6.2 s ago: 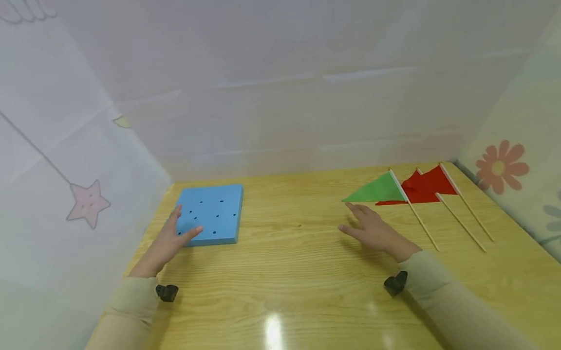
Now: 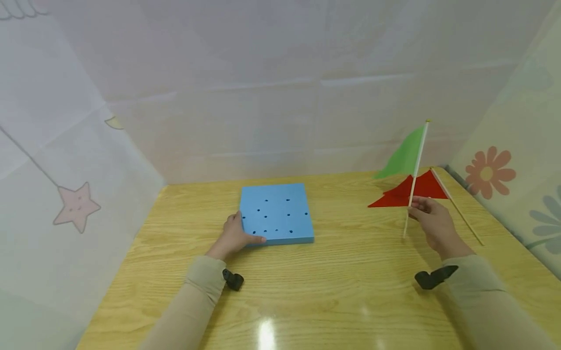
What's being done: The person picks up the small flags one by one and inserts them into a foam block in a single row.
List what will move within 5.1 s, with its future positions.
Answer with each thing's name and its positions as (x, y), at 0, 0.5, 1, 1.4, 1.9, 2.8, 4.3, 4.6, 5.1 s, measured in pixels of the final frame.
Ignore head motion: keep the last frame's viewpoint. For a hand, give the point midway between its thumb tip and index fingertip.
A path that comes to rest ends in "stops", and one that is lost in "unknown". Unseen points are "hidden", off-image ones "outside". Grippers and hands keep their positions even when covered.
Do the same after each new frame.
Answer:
blue foam block with holes: (276, 213) (283, 212) (287, 212) (289, 212) stops
green flag on a stick: (408, 157) (403, 154) (378, 140) (351, 139) (334, 136) (313, 153) (313, 145) stops
left hand: (257, 225) (265, 225) (270, 224) unknown
right hand: (414, 204) (408, 200) (379, 191) (357, 189) (340, 185) (330, 192) (341, 196) (349, 196) (367, 194)

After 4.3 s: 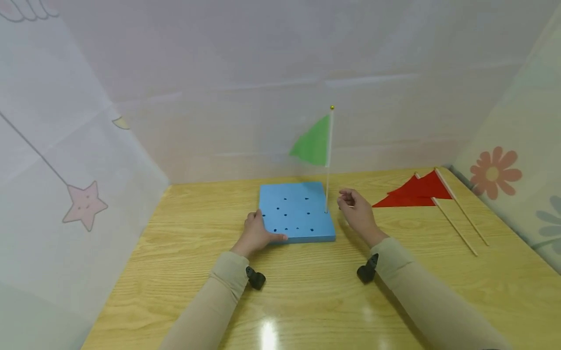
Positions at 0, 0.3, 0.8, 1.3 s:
right hand: (345, 196) (353, 196) (372, 194) (392, 194)

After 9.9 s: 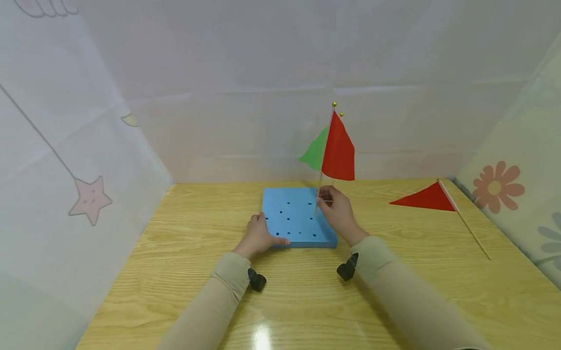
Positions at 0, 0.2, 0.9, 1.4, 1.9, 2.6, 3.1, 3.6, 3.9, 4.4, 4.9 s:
red flag on a stick: (337, 156) (329, 156) (326, 161) (324, 165) (324, 169) (332, 163) stops
right hand: (324, 197) (321, 199) (317, 203) (316, 205) (317, 208) (327, 211) (342, 210) (356, 207) (365, 205) (379, 206) (395, 208)

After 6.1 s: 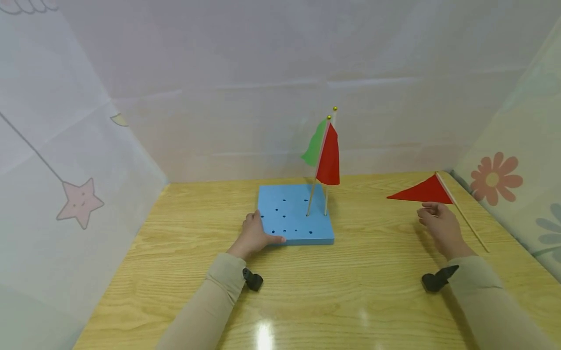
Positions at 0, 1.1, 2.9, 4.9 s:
right hand: (427, 208) (455, 215) (485, 227) unknown

